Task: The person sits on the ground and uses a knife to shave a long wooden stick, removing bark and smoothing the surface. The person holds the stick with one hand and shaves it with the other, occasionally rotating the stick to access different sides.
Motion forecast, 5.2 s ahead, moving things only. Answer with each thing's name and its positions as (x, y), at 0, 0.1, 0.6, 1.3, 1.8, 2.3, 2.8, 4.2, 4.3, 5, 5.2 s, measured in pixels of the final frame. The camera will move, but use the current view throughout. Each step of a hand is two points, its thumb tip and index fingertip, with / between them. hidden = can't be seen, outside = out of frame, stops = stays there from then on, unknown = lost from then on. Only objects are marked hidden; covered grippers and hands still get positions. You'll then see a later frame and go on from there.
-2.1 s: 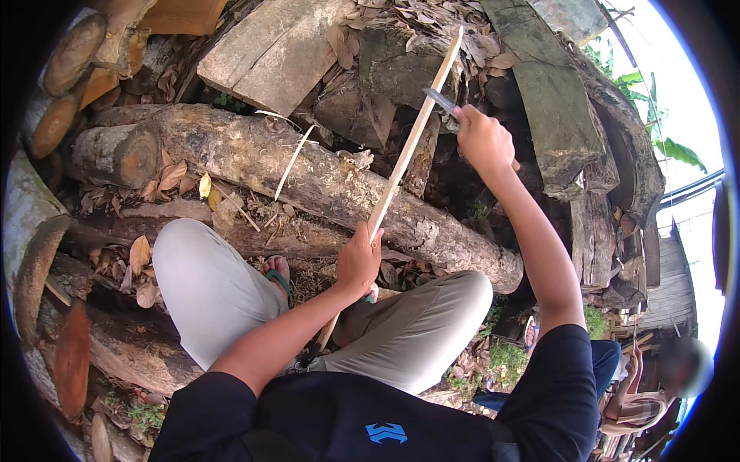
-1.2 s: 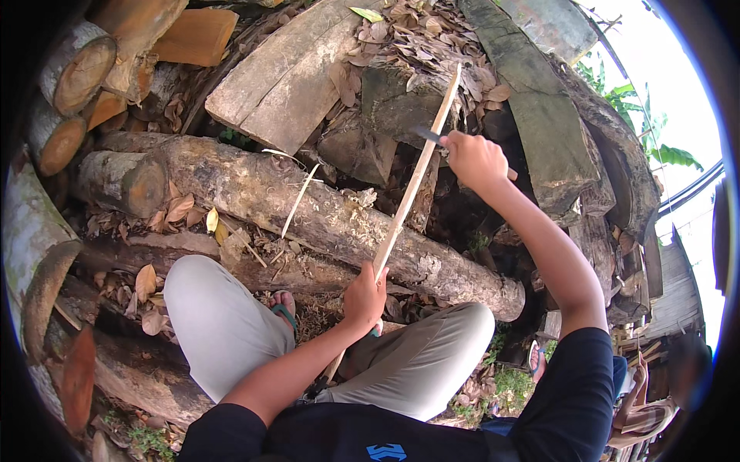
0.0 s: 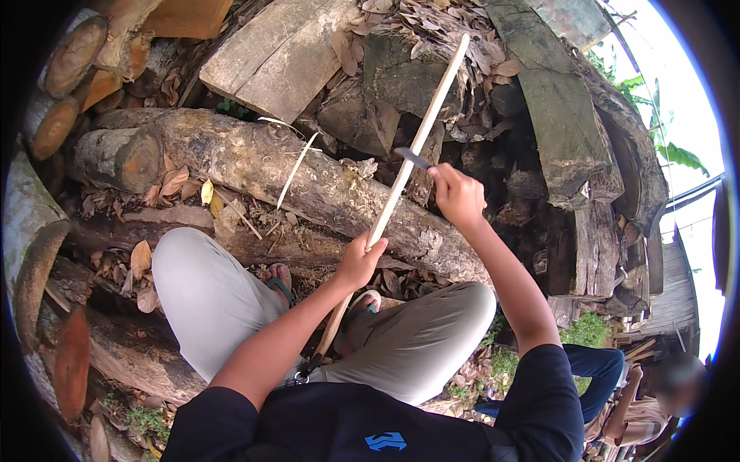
long pale wooden stick: (395, 193) (392, 194) (391, 194) (388, 195) (381, 187) (389, 189) (387, 192) (380, 204) (379, 203) (379, 195) (384, 186)
knife with wooden handle: (436, 172) (429, 166) (444, 142) (452, 131) (434, 118) (473, 68) (428, 138) (405, 194) (406, 190) (423, 181) (438, 176)
left hand: (384, 239)/(382, 242) (383, 241)/(381, 248) (381, 242)/(380, 248) (377, 249)/(368, 267) (365, 246)/(361, 259) (371, 248)/(368, 262) (370, 247)/(367, 259) (371, 244)/(364, 250) (371, 244)/(364, 249) (373, 246)/(359, 241) (381, 230)/(365, 221)
right hand: (434, 172)/(438, 177) (431, 165)/(438, 173) (436, 156)/(438, 165) (442, 133)/(451, 142) (428, 113)/(436, 113) (465, 61)/(472, 66) (420, 136)/(428, 136) (412, 172)/(420, 174) (413, 168)/(421, 171) (418, 187)/(420, 189) (438, 169)/(446, 179)

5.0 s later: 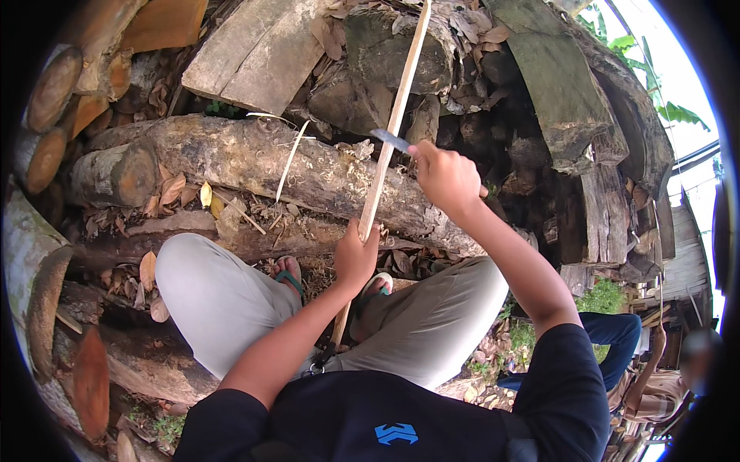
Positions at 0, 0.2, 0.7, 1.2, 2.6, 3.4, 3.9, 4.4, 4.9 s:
long pale wooden stick: (379, 176) (382, 165) (412, 166) (395, 165) (395, 172) (390, 168) (382, 154) (373, 160) (341, 163)
knife with wooden handle: (421, 156) (436, 150) (497, 43) (447, 60) (439, 105) (404, 178) (464, 150) (427, 186) (418, 174)
left hand: (378, 228)/(363, 224) (384, 211)/(367, 203) (391, 203)/(395, 222) (383, 200)/(388, 218) (387, 201)/(390, 214) (384, 204)/(386, 213) (407, 75)/(404, 76) (399, 86)/(397, 105) (380, 71)/(378, 74)
right hand: (417, 162)/(419, 165) (435, 142)/(445, 152) (486, 38)/(488, 43) (447, 48)/(456, 54) (438, 99)/(440, 102) (408, 162)/(408, 162) (470, 147)/(460, 163) (427, 185)/(424, 182) (413, 188)/(414, 180)

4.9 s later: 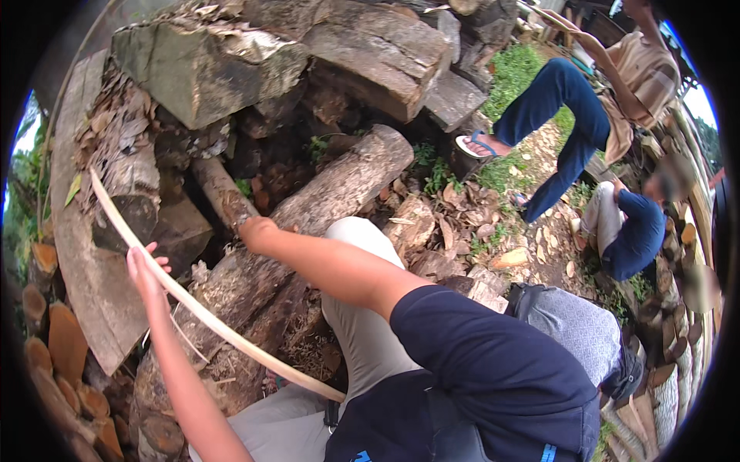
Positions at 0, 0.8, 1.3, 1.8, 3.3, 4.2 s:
long pale wooden stick: (194, 307) (176, 305) (172, 297) (192, 299) (193, 279) (205, 280)
knife with wooden handle: (246, 229) (237, 230) (261, 232) (264, 230) (261, 226) (167, 182)
left hand: (133, 245)/(139, 239) (109, 226)/(112, 216) (116, 237)/(132, 240) (148, 250)/(159, 260) (157, 237)/(171, 238) (201, 270)/(203, 275)
right hand: (254, 241)/(251, 234) (249, 239)/(245, 230) (263, 231)/(258, 227) (266, 233)/(258, 228) (262, 226)/(257, 223) (159, 182)/(181, 178)

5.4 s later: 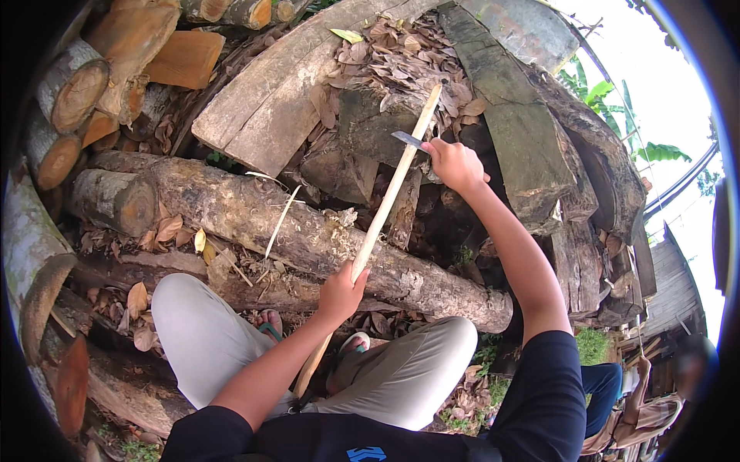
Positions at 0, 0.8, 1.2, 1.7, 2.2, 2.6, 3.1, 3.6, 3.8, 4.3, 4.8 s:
knife with wooden handle: (432, 151) (433, 157) (404, 185) (418, 176) (425, 173) (416, 186) (385, 236) (418, 170) (437, 153) (424, 178) (389, 243)
left hand: (367, 270)/(354, 273) (353, 290)/(341, 297) stops
right hand: (429, 142)/(437, 151) (424, 150)/(432, 162) (406, 180)/(414, 183) (414, 176)/(424, 183) (409, 183)/(420, 188) (416, 178)/(422, 186) (387, 217)/(399, 223) (407, 173)/(421, 180) (422, 154)/(432, 162) (417, 172)/(430, 183) (390, 227)/(400, 232)

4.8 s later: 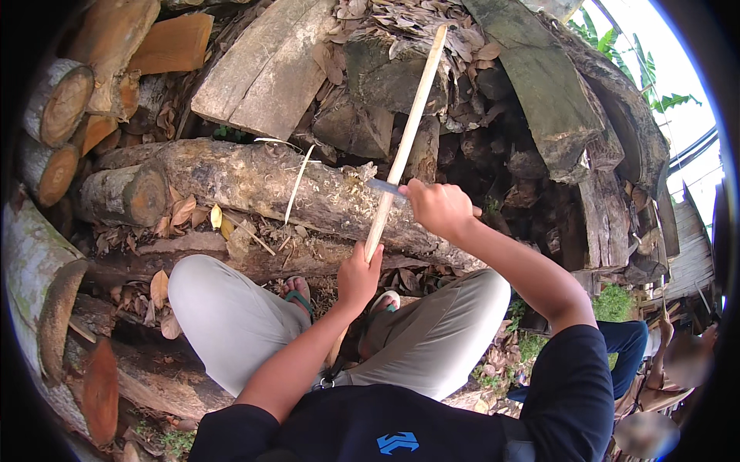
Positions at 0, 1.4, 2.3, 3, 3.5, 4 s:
long pale wooden stick: (387, 196) (384, 196) (387, 199) (389, 205) (388, 213) (391, 215)
knife with wooden handle: (416, 195) (413, 187) (430, 162) (420, 171) (416, 170) (423, 173)
left hand: (381, 247)/(369, 255) (376, 254)/(362, 260) (379, 254)/(364, 260) (378, 264)/(368, 271) (377, 265)/(367, 274) (379, 270)/(367, 276)
right hand: (416, 178)/(427, 183) (408, 175)/(419, 177) (418, 167)/(428, 171) (413, 150)/(428, 160) (412, 152)/(427, 158) (411, 169)/(428, 170)

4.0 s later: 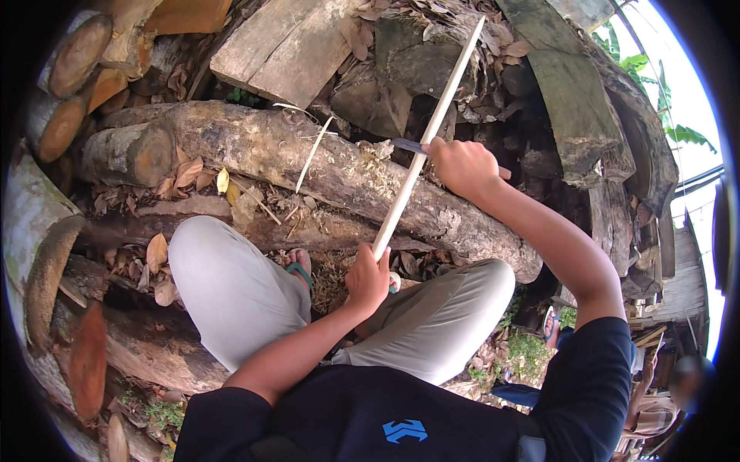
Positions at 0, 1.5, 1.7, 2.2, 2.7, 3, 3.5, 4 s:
long pale wooden stick: (404, 194) (401, 188) (398, 187) (389, 185) (397, 165) (400, 162) (403, 151) (384, 162)
knife with wooden handle: (442, 155) (438, 170) (440, 165) (433, 173) (484, 180) (475, 181) (424, 190) (418, 195)
left hand: (386, 248)/(373, 253) (378, 249)/(368, 255) (379, 251)/(368, 257) (374, 261)/(361, 255) (401, 195)/(385, 181) (430, 108)/(419, 114) (434, 80)/(429, 105) (413, 100)/(406, 121)
right hand: (431, 150)/(446, 153) (429, 169)/(441, 174) (432, 163)/(443, 170) (429, 168)/(436, 179) (495, 166)/(482, 177) (486, 166)/(473, 180) (422, 190)/(423, 184) (420, 200)/(417, 191)

